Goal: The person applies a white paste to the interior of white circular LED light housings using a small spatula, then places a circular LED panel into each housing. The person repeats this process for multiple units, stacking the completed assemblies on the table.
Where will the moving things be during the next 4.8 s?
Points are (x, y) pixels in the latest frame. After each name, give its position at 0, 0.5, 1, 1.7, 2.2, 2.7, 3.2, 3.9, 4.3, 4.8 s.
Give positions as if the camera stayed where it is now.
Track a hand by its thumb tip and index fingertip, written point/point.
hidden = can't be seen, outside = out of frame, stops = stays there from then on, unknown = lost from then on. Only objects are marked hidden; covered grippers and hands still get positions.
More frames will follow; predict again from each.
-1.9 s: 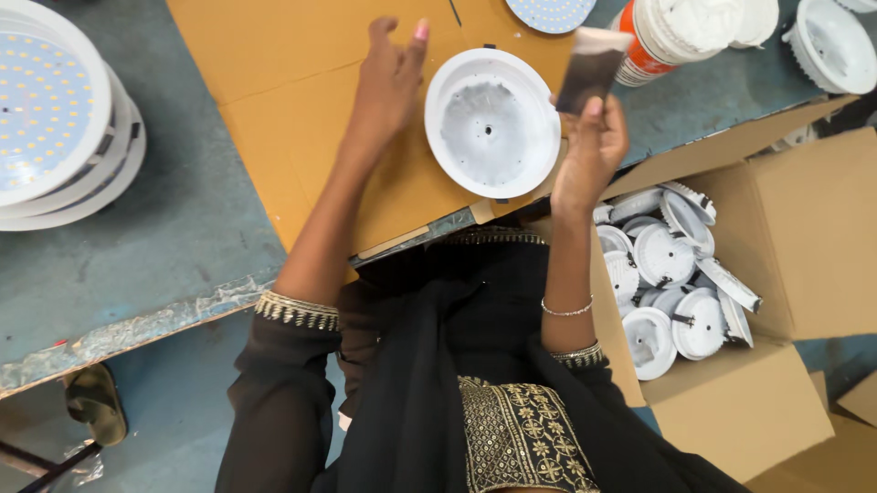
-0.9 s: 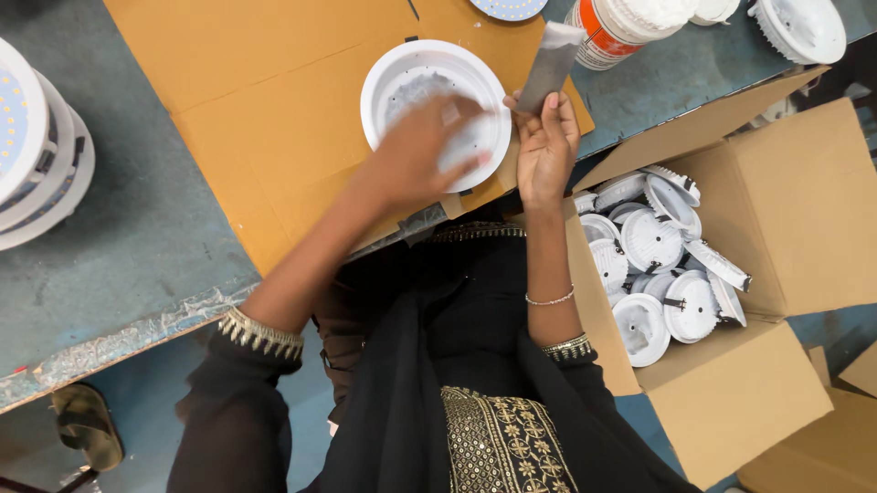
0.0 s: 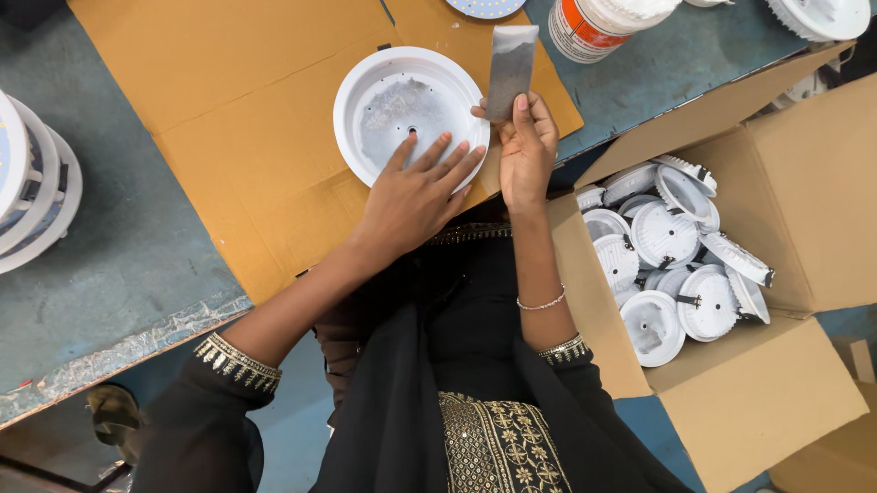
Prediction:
flat metal spatula: (510, 73) (507, 71) (505, 73) (458, 77) (304, 28) (301, 39) stops
left hand: (464, 191)/(475, 152) (459, 186)/(464, 165) (456, 186)/(467, 157) (462, 126)/(452, 114) (304, 52)/(320, 58) (303, 70)/(325, 62) stops
right hand: (526, 101)/(504, 98) (524, 97)/(502, 95) (522, 97)/(500, 97) (483, 115)/(463, 118) (463, 156)/(470, 110) (469, 153)/(481, 112) (480, 153)/(481, 113) (484, 167)/(484, 120) (485, 158)/(484, 125) (469, 166)/(483, 125)

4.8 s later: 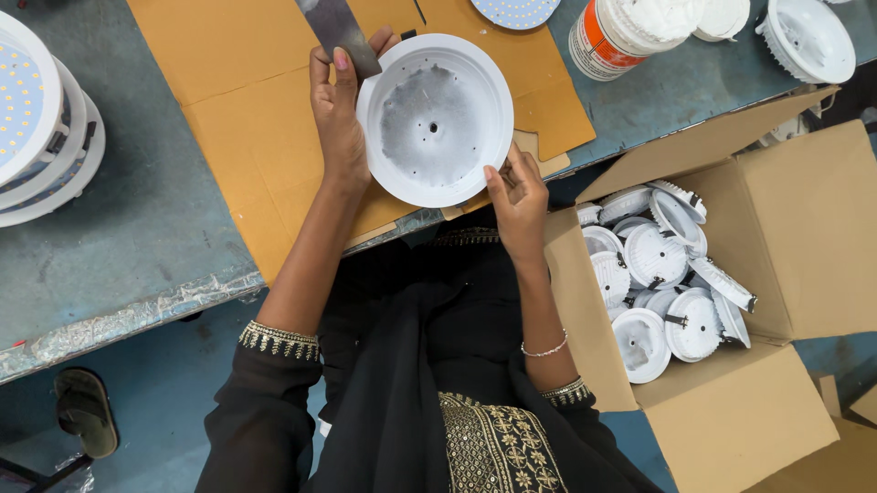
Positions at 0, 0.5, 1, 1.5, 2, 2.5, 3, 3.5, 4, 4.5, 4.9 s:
white round light housing: (434, 120) (437, 120) (433, 120) (435, 120) (434, 121) (432, 117) (432, 117) (428, 114) (421, 95) stops
flat metal spatula: (338, 32) (341, 30) (335, 27) (331, 27) (331, 30) (312, 19) (520, 25) (526, 108) outside outside outside
left hand: (339, 57)/(357, 51) (344, 58)/(360, 52) (340, 58)/(354, 52) (339, 57)/(351, 56) (340, 58)/(351, 58) (325, 45)/(335, 52) (479, 48)/(474, 43) (401, 29)/(416, 55) (383, 36)/(389, 15) (376, 39)/(384, 27) (373, 37)/(380, 28)
right hand: (486, 167)/(502, 129) (494, 149)/(495, 158) (488, 156)/(490, 152) (506, 136)/(491, 153) (506, 132)/(494, 155) (563, 129)/(526, 129) (526, 48)/(499, 36) (528, 125)/(513, 107) outside outside outside

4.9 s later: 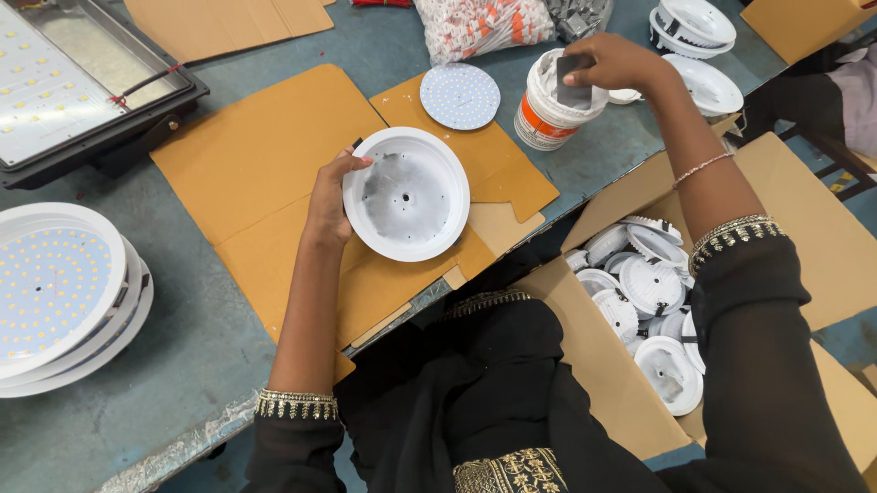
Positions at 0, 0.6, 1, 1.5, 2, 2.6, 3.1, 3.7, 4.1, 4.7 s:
white round light housing: (406, 194) (407, 194) (407, 194) (409, 192) (409, 191) (400, 183) (403, 183) (408, 182) (418, 178) (429, 186)
flat metal spatula: (574, 81) (572, 66) (582, 56) (571, 73) (604, 55) (628, 38) (558, 55) (418, 173) (431, 196) (460, 152)
left hand: (363, 159)/(367, 151) (364, 159)/(367, 152) (364, 159)/(362, 148) (365, 156)/(368, 150) (365, 158)/(362, 150) (352, 145)/(357, 150) (350, 141)/(370, 142) (361, 144)/(372, 142) (386, 151)/(390, 121) (408, 167)/(411, 124)
right hand: (564, 82)/(562, 54) (562, 61)/(574, 48) (574, 44)/(591, 27) (569, 63)/(573, 43) (609, 46)/(606, 39) (631, 49)/(638, 24) (565, 63)/(564, 40) (432, 207)/(411, 175) (448, 221)/(433, 201) (452, 146)/(461, 160)

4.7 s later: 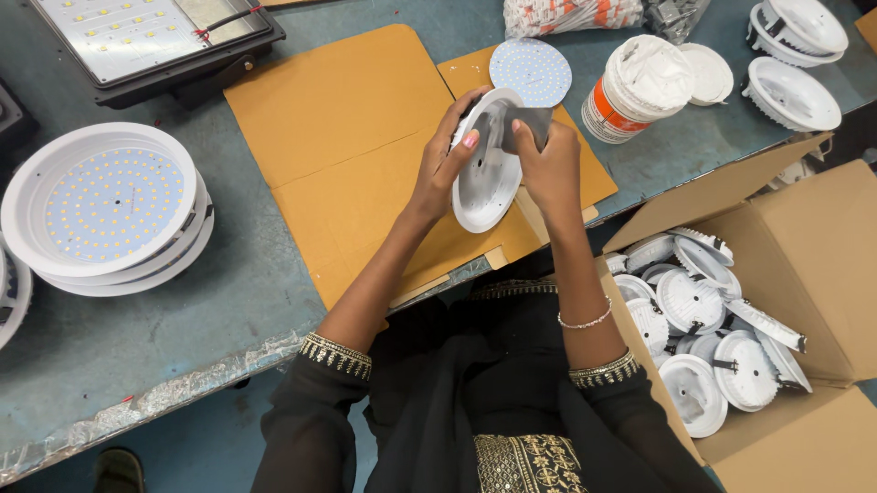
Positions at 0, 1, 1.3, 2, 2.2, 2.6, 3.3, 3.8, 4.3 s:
flat metal spatula: (523, 130) (491, 201) (502, 163) (520, 144) (509, 148) (494, 188) (504, 142) (495, 180) (479, 168)
left hand: (472, 138)/(481, 93) (455, 122)/(467, 81) (464, 132)/(475, 86) (468, 143)/(477, 93) (466, 146)/(477, 95) (465, 145)/(475, 96) (463, 147)/(475, 96) (464, 138)/(474, 93) (461, 137)/(469, 95)
right hand: (517, 124)/(522, 140) (511, 216)/(485, 203) (524, 181)/(512, 162) (511, 158)/(512, 141) (516, 157)/(514, 138) (500, 202)/(499, 185) (513, 157)/(503, 138) (503, 193)/(496, 176) (481, 201)/(482, 163)

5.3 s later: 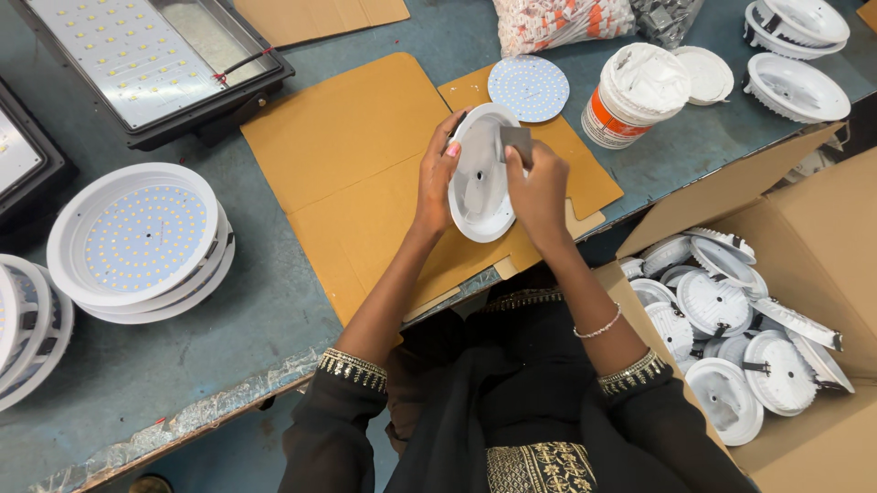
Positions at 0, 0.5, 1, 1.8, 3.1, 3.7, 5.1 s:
flat metal spatula: (514, 145) (474, 227) (518, 158) (521, 172) (501, 189) (476, 194) (481, 220)
right hand: (506, 147)/(511, 146) (479, 231)/(463, 210) (530, 172)/(522, 153) (528, 183)/(520, 166) (509, 200)/(505, 182) (477, 208)/(474, 187) (486, 237)/(481, 216)

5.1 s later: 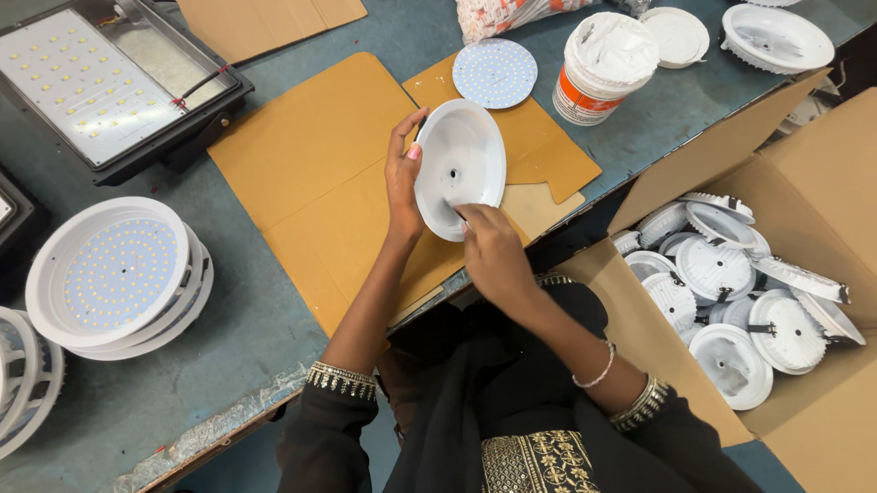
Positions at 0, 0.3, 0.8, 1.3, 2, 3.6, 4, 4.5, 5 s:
white round light housing: (459, 170) (455, 167) (456, 168) (457, 165) (440, 163) stops
flat metal spatula: (459, 212) (461, 144) (482, 153) (452, 181) (510, 155) (520, 123) (519, 121) (513, 128) (612, 18)
round LED panel with silver back: hidden hidden hidden hidden hidden hidden (361, 299) (363, 282) (356, 273)
left hand: (415, 147)/(423, 113) (412, 143)/(420, 114) (411, 144)/(421, 118) (408, 142)/(422, 117) (374, 132)/(392, 122) unknown
right hand: (467, 228)/(459, 208) (472, 158)/(460, 138) (491, 165)/(484, 150) (467, 195)/(442, 170) (504, 165)/(497, 147) (527, 124)/(523, 113) (525, 120)/(521, 109) (518, 127)/(513, 121) (617, 35)/(617, 3)

